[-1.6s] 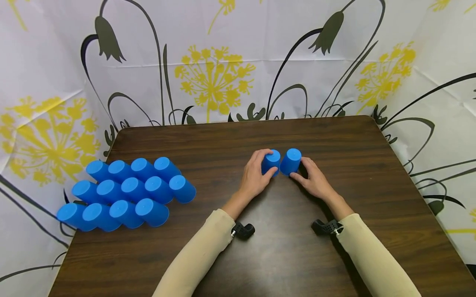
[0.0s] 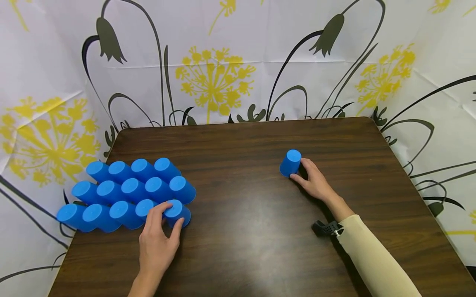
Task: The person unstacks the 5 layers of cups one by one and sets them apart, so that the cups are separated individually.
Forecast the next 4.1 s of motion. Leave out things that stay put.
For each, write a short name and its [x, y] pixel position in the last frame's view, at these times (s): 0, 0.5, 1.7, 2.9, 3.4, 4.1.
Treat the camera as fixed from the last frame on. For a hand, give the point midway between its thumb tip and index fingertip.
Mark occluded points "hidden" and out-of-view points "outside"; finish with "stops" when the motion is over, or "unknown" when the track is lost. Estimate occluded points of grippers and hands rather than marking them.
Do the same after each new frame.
blue plastic cup: [291, 163] [291, 163] [290, 164] [205, 167] [193, 166] hidden

